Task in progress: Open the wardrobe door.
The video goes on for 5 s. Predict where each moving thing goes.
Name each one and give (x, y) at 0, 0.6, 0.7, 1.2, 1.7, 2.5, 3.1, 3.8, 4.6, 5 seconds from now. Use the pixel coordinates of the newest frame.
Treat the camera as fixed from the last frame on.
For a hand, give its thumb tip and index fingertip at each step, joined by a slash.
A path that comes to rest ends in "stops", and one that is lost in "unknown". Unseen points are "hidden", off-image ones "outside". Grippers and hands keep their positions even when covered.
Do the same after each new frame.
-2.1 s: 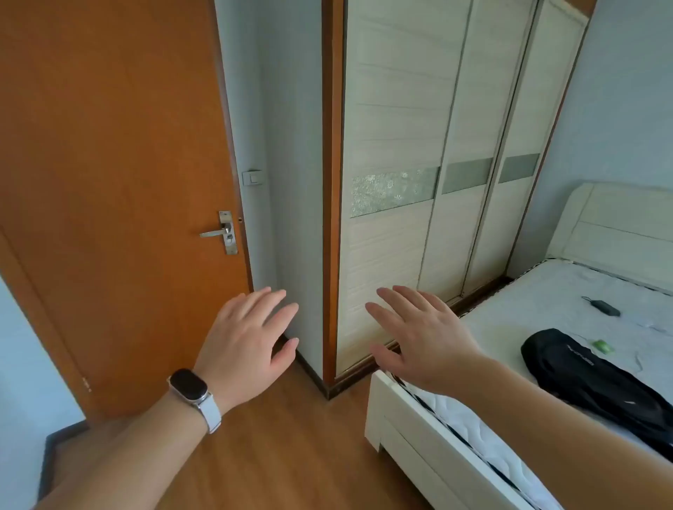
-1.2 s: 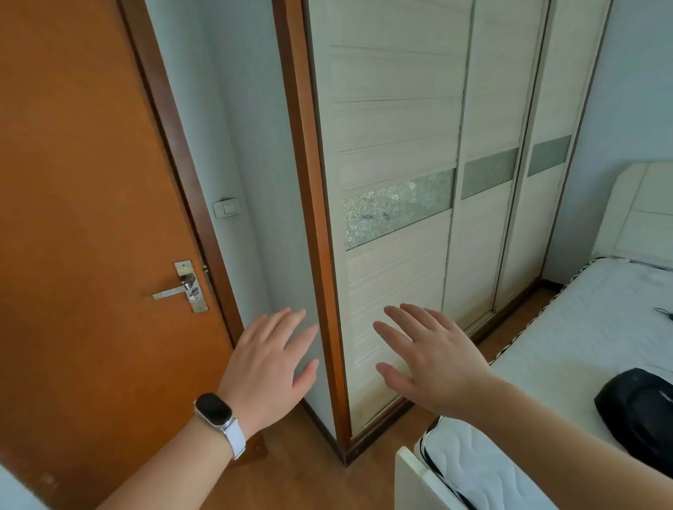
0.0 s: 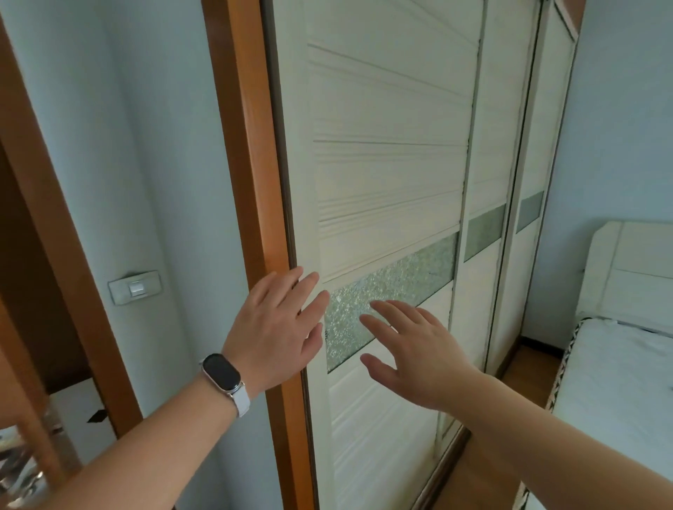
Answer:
cream sliding wardrobe door with glass strip: (397, 237) (395, 237) (395, 237) (362, 249) (376, 246) (412, 239) (435, 229) (443, 228) (453, 226) (455, 223)
left hand: (317, 320)/(316, 297) (338, 273)/(332, 254) (338, 270)/(331, 251) (327, 269)/(319, 254) (335, 267)/(329, 246) (373, 255)/(373, 239) (406, 245)/(405, 229) (415, 241)/(413, 228) (429, 233)/(426, 223) (439, 231)/(437, 220)
right hand: (366, 356)/(366, 319) (340, 281)/(345, 253) (336, 271)/(342, 243) (335, 269)/(341, 236) (344, 262)/(348, 232) (383, 245)/(385, 222) (413, 233)/(416, 212) (419, 231)/(421, 211) (431, 227)/(432, 208) (443, 222)/(444, 205)

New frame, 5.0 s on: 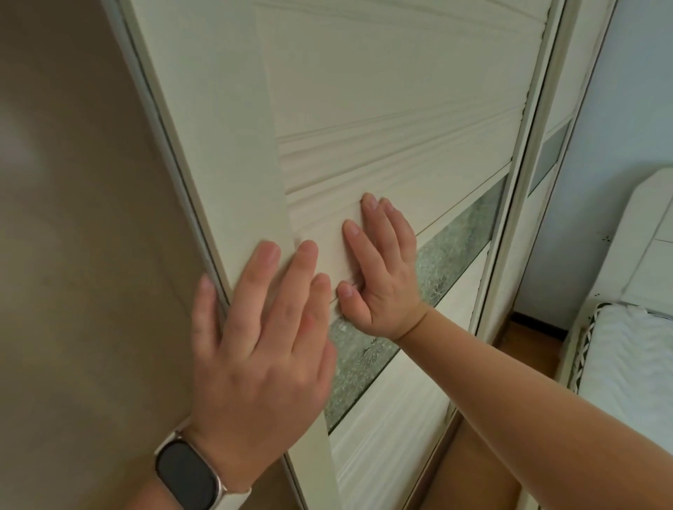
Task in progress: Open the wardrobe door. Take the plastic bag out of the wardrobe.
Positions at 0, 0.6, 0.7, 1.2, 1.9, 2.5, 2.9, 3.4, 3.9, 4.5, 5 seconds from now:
cream sliding wardrobe door with glass strip: (412, 210) (467, 179) (473, 178) (485, 166) outside stops
left hand: (314, 313)/(309, 275) (384, 259)/(382, 232) (392, 255)/(388, 228) (411, 239)/(408, 215) (367, 336)/(365, 296) (200, 470)/(200, 436) outside outside outside outside outside
right hand: (338, 269)/(342, 209) (403, 225)/(404, 179) (408, 221)/(410, 176) (424, 209)/(429, 169) (418, 307)/(416, 265) (252, 450)/(256, 409) (197, 489)/(195, 459) outside/(176, 503) outside/(185, 509) outside outside

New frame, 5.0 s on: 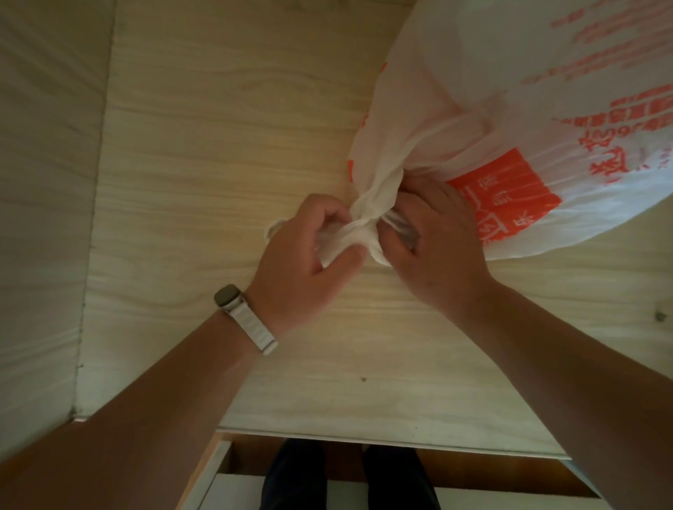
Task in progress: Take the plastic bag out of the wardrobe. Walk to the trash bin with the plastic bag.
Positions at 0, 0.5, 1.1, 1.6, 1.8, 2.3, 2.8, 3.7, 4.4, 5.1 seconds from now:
white plastic bag with red print: (500, 137) (550, 148) hidden hidden hidden hidden hidden hidden hidden hidden
left hand: (364, 242)/(352, 218) (366, 222)/(363, 212) unknown
right hand: (383, 222)/(382, 197) (393, 244)/(391, 217) unknown

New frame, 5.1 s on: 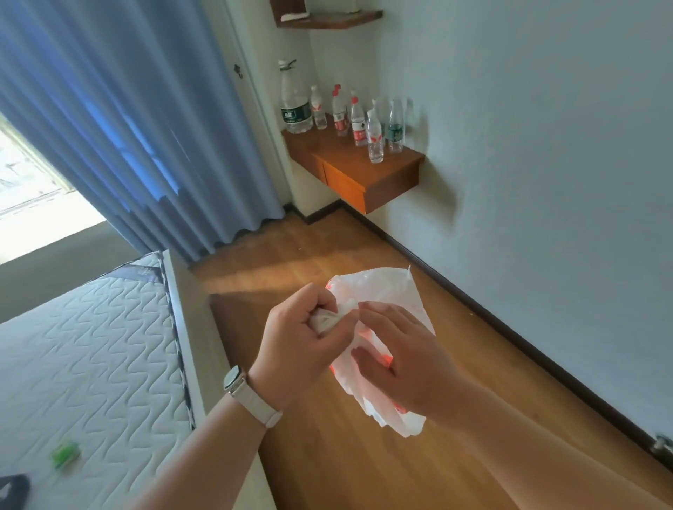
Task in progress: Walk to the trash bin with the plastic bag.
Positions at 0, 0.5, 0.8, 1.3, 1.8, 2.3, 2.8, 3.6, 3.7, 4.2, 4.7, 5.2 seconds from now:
white plastic bag with red print: (376, 336) (248, 232) (207, 201) (202, 159) (220, 122) (193, 124) (145, 126) (127, 111) (122, 110) (85, 124) (27, 139) outside
left hand: (355, 313)/(330, 317) (238, 209)/(225, 212) (189, 174)/(183, 181) (189, 136)/(180, 139) (207, 107)/(201, 112) (181, 114)/(177, 119) (131, 120)/(126, 122) (114, 102)/(112, 107) (110, 103)/(108, 107) (70, 117)/(69, 122) (9, 130)/(9, 133) outside
right hand: (354, 344)/(352, 313) (237, 234)/(243, 216) (199, 205)/(207, 193) (198, 168)/(195, 156) (217, 133)/(211, 124) (191, 131)/(188, 124) (142, 132)/(138, 125) (126, 120)/(118, 116) (121, 119)/(114, 116) (80, 128)/(73, 128) (25, 148)/(14, 150) outside

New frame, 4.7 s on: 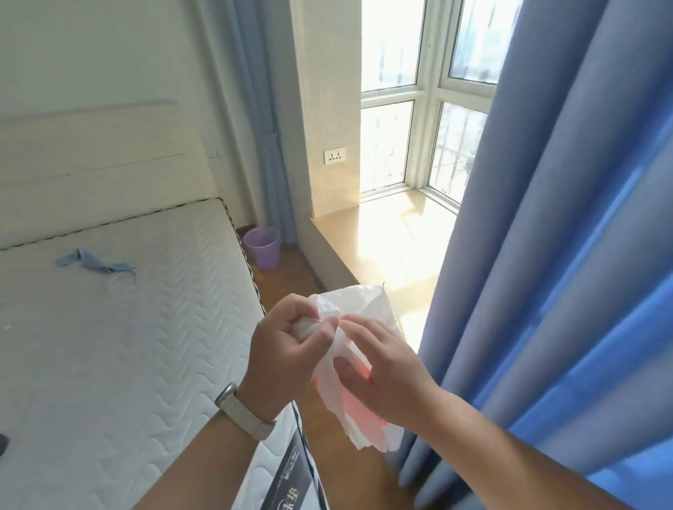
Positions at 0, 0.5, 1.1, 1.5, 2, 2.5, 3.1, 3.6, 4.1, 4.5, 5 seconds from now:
white plastic bag with red print: (357, 352) (317, 269) (332, 194) (299, 186) (256, 163) (243, 154) (247, 127) (240, 135) (234, 159) (244, 196) (258, 222)
left hand: (333, 321)/(322, 327) (307, 244)/(299, 250) (323, 177)/(318, 182) (289, 167)/(284, 171) (247, 148)/(242, 150) (232, 138)/(229, 141) (240, 118)/(237, 119) (234, 126)/(232, 128) (230, 156)/(228, 157) (243, 194)/(241, 191) (258, 215)/(256, 214)
right hand: (333, 354)/(331, 322) (310, 273)/(304, 256) (327, 206)/(320, 197) (295, 193)/(292, 187) (253, 169)/(251, 164) (238, 155)/(236, 153) (242, 131)/(239, 127) (236, 138)/(235, 139) (234, 163)/(234, 164) (245, 201)/(245, 201) (258, 221)/(257, 220)

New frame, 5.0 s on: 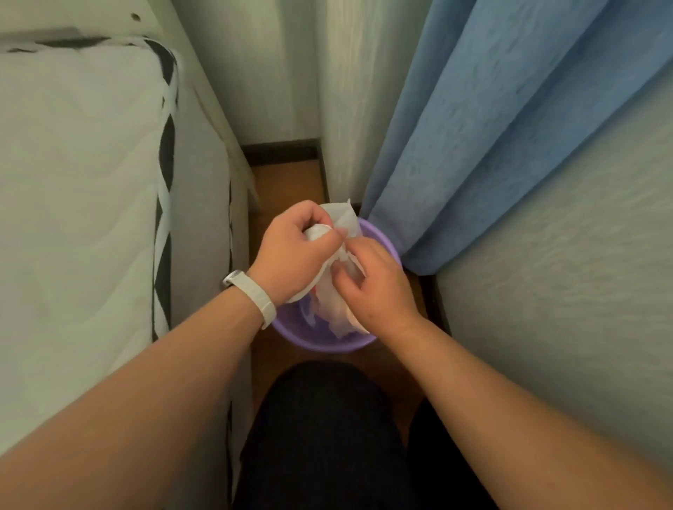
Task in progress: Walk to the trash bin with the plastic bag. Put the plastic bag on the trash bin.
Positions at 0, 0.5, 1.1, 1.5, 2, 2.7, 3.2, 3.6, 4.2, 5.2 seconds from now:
white plastic bag with red print: (334, 271) (340, 297) (355, 279) (357, 277) (346, 281) (364, 291) (342, 291) (342, 287) (342, 279) (368, 306)
left hand: (344, 230)/(335, 232) (352, 282)/(356, 276) (317, 235)/(326, 240) (287, 223)/(297, 221) (315, 224)/(323, 229) (353, 254)/(355, 240) (338, 282)/(337, 270) (312, 284)/(309, 233) (311, 254)/(303, 216) (347, 272)/(350, 258)
right hand: (334, 259)/(331, 245) (364, 297)/(361, 297) (418, 271)/(414, 274) (446, 268)/(442, 270) (367, 265)/(366, 254) (375, 326)/(391, 335) (346, 283)/(342, 281) (367, 309)/(375, 269) (384, 287)/(399, 241) (405, 300)/(411, 268)

